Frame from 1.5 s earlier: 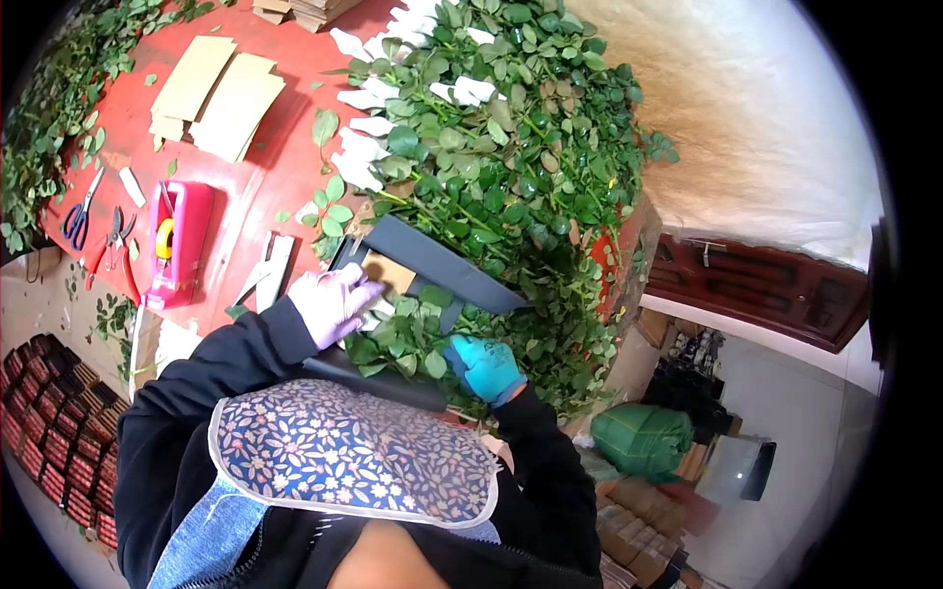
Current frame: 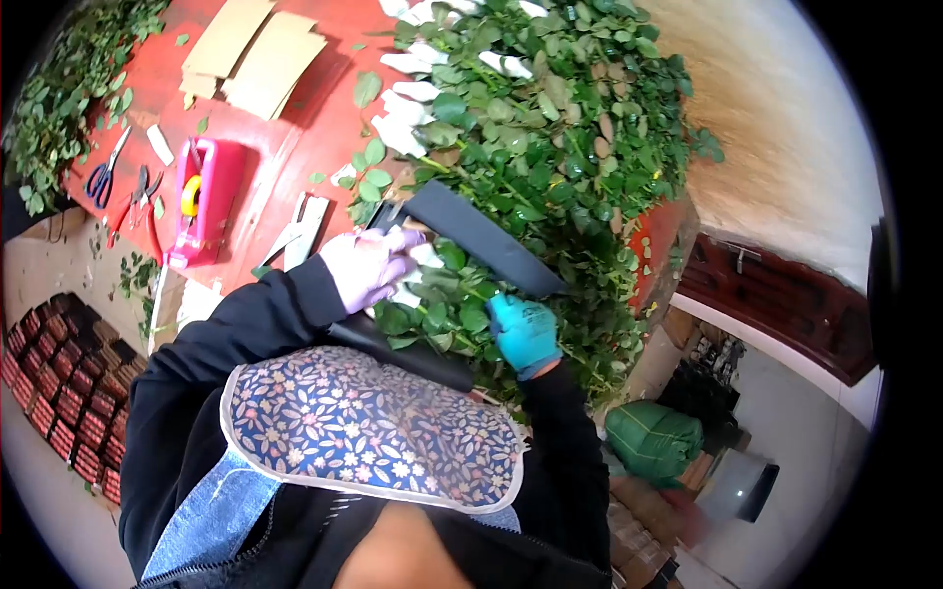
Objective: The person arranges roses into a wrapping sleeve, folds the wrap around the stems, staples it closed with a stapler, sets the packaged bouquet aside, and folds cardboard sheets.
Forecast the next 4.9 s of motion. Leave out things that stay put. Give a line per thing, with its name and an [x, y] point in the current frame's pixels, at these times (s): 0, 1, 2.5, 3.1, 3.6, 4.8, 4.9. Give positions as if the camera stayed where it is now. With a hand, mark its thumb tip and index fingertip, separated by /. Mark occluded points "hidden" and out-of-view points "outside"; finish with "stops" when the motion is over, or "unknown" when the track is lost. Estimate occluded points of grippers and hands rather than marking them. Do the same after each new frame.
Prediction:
long-stemmed pale rose: hidden [776, 148] [445, 264] [446, 268] [439, 264] stops
white mesh bud sleeve: hidden [789, 52] [422, 246] [422, 254] [350, 208] hidden hidden
left hand: [390, 283]/[416, 262] [387, 288]/[410, 268] [392, 280]/[410, 256] [405, 273]/[394, 247] [366, 227]/[364, 219] [371, 225]/[360, 224] [399, 260]/[387, 255]
right hand: [497, 313]/[496, 304] [775, 230]/[767, 200] [449, 278]/[454, 259] [451, 285]/[455, 267] [452, 276]/[455, 250] [443, 289]/[448, 279] [444, 291]/[448, 281]

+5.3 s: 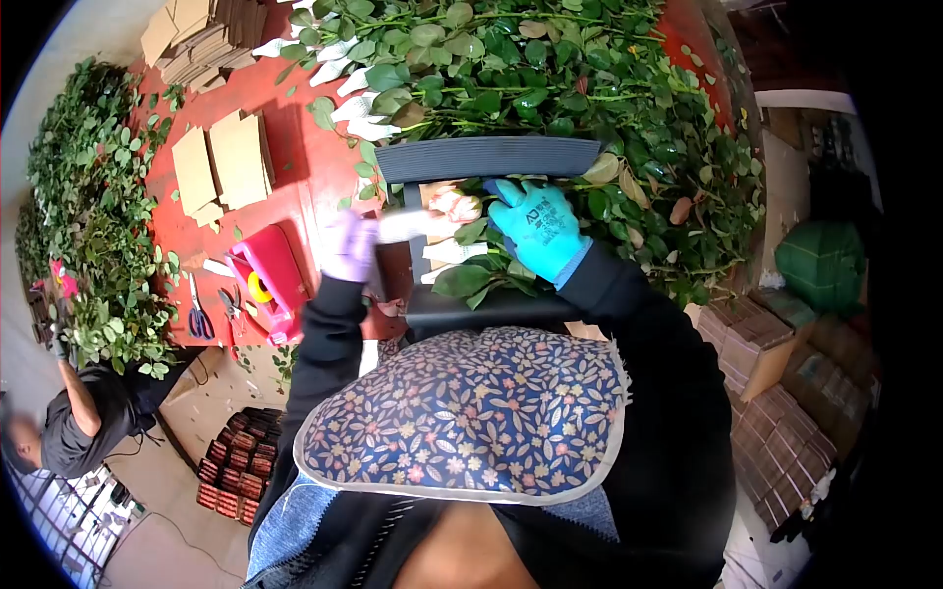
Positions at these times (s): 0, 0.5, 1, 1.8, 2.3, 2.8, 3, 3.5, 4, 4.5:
bunch of pale roses: [501, 262] [501, 262] [501, 262] [496, 225] [491, 223] [500, 223] [498, 221] [509, 225] [512, 222] [517, 226]
white mesh bud sleeve: [451, 252] [445, 255] [413, 254] hidden hidden hidden hidden hidden hidden hidden
white mesh bud sleeve: [432, 277] [432, 277] [432, 277] [432, 277] [442, 280] [341, 355] hidden hidden hidden hidden
left hand: [373, 218]/[370, 231] [438, 261]/[428, 248] [377, 257]/[376, 254] [392, 303]/[383, 291] [426, 269]/[414, 273] [339, 361]/[331, 363] [350, 381]/[337, 382] [408, 241]/[419, 211] [406, 244]/[414, 219] [407, 257]/[420, 234]
right hand: [507, 231]/[503, 216] [494, 269]/[497, 247] [499, 254]/[508, 247] [487, 281]/[502, 266] [476, 279]/[492, 277] [489, 275]/[495, 271] stops

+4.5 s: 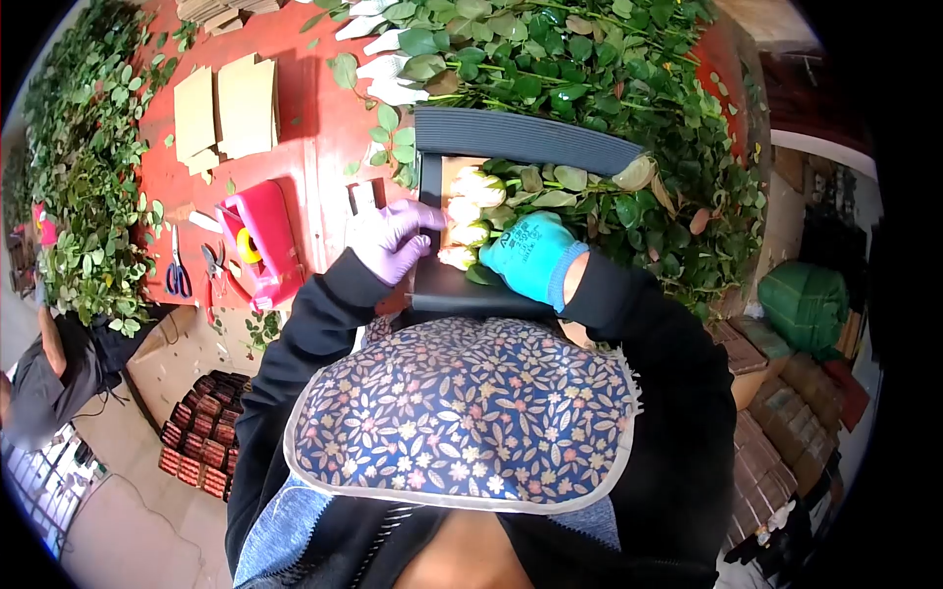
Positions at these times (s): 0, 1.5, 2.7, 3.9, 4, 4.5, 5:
bunch of pale roses: [545, 218] [540, 213] [526, 236] [529, 238] [526, 239] [526, 241] [539, 221]
left hand: [416, 233]/[434, 210] [456, 248]/[461, 223] [443, 250]/[468, 235] [440, 234]/[470, 218] [440, 230]/[469, 213] [454, 219]/[473, 205] [457, 208]/[475, 178]
right hand: [502, 260]/[503, 260] [499, 239]/[503, 220] [494, 199]/[493, 186] [510, 196]/[519, 183] [508, 188]/[517, 176] [511, 184]/[508, 163] [578, 247]/[580, 222]

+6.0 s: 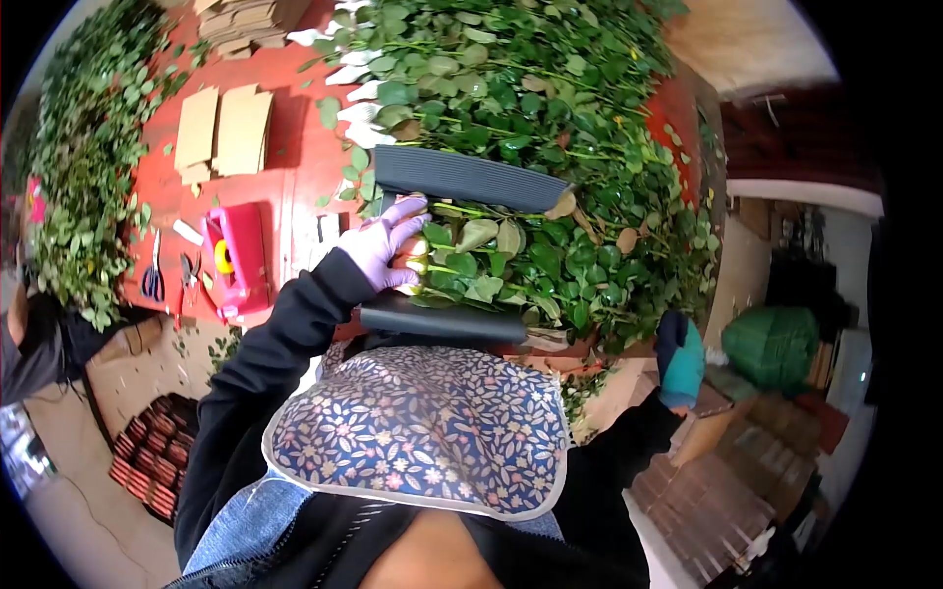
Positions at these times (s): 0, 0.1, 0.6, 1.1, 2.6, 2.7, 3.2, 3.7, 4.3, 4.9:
black corrugated wrapping sheet: [469, 191] [469, 191] [469, 191] [469, 191] [469, 191] [469, 191] [443, 300] [440, 236] [467, 230] [435, 270]
bunch of pale roses: [508, 262] [511, 260] [501, 256] [505, 242] [514, 232] [513, 230] [510, 229] [482, 192] [603, 274] [603, 274]
left hand: [413, 281]/[427, 219] [413, 277]/[428, 220] [419, 270]/[434, 226] [406, 234]/[411, 213] [442, 229]/[446, 223] [442, 244]/[448, 223] [420, 238]/[431, 206] [406, 213]/[415, 195] [428, 265]/[441, 245] [334, 209]/[338, 195]
right hand: [667, 318]/[665, 315] [651, 285]/[655, 267] [511, 295]/[512, 261] [463, 243]/[478, 238] [463, 253]/[471, 248] [471, 254]/[470, 246] [493, 365]/[483, 314] [530, 229]/[524, 207] [484, 235]/[473, 198] [459, 257]/[451, 224]

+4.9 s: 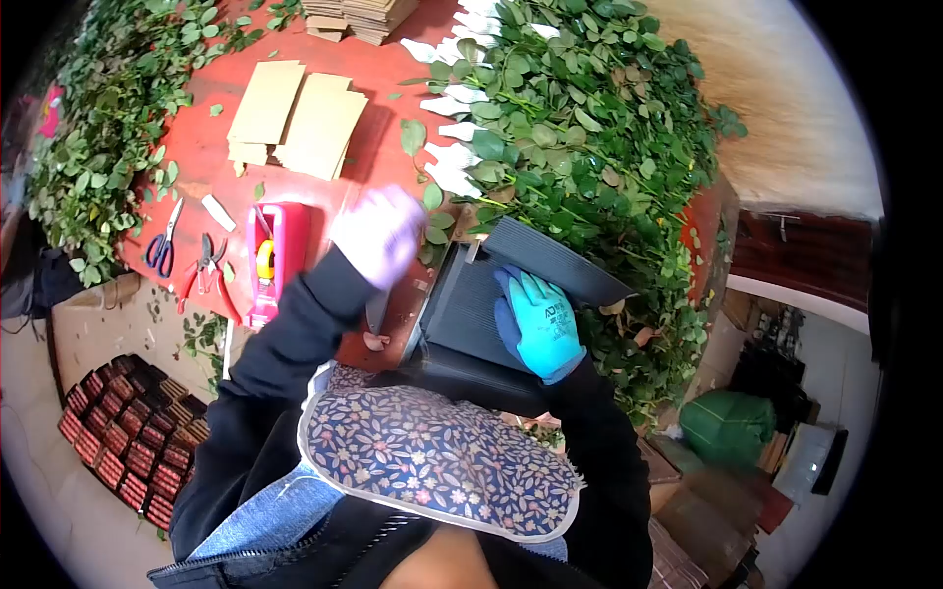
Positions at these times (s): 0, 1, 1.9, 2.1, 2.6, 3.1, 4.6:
black corrugated wrapping sheet: [479, 312] [481, 312] [528, 292] stops
small brown cardboard sheet: [321, 130] [431, 261] [469, 301] [467, 299] [467, 298] [485, 298] [487, 306]
left hand: [408, 227]/[417, 215] [405, 268]/[414, 239] [444, 281]/[427, 263] [445, 283]/[435, 263] [443, 284]/[435, 263] [458, 321]/[470, 267] [457, 337]/[489, 274]
right hand: [505, 305]/[505, 272] [496, 308]/[494, 275] [472, 337]/[474, 290] [473, 336]/[472, 287] [476, 331]/[472, 283] [485, 334]/[483, 288] [590, 197]/[600, 168]

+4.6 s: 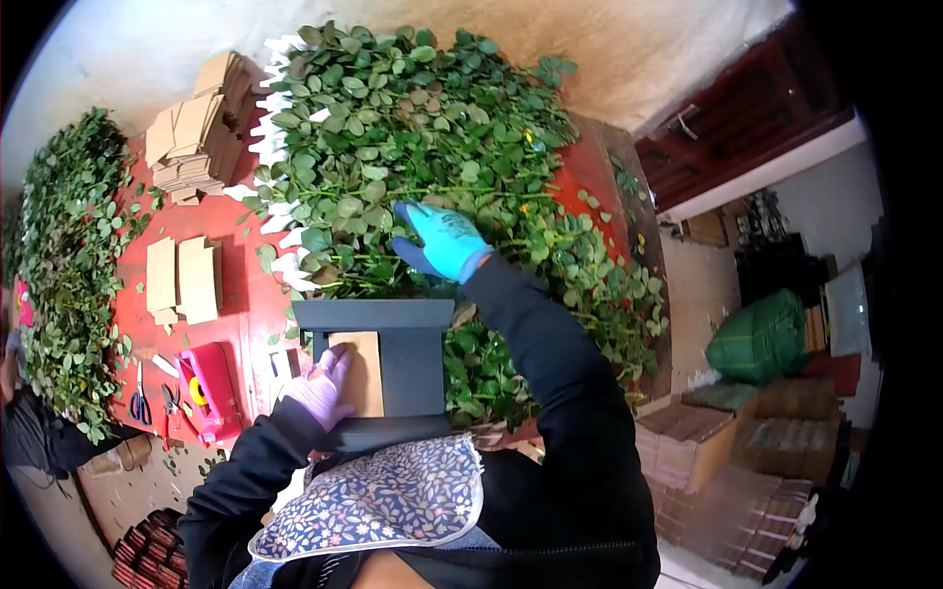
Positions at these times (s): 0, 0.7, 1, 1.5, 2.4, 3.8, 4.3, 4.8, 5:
small brown cardboard sheet: [357, 374] [363, 381] [361, 384] [360, 379] [356, 352] stops
long-stemmed rose with netted bud: hidden hidden [380, 58] [394, 127] [399, 385] [417, 400] [413, 401] [407, 385] [407, 385]
left hand: [348, 408]/[346, 349] [355, 411]/[349, 355] [357, 413]/[349, 359] [350, 409]/[347, 355] [342, 366]/[346, 360] [343, 375]/[342, 355] [345, 407]/[349, 363] [340, 411]/[354, 354] [340, 400]/[356, 356]
right hand: [397, 243]/[402, 211] [390, 43]/[388, 30] [388, 64]/[390, 61] [423, 130]/[421, 120] [476, 380]/[465, 361] [484, 400]/[464, 385] [472, 404]/[460, 390] [428, 279]/[421, 272] [370, 84]/[366, 78]

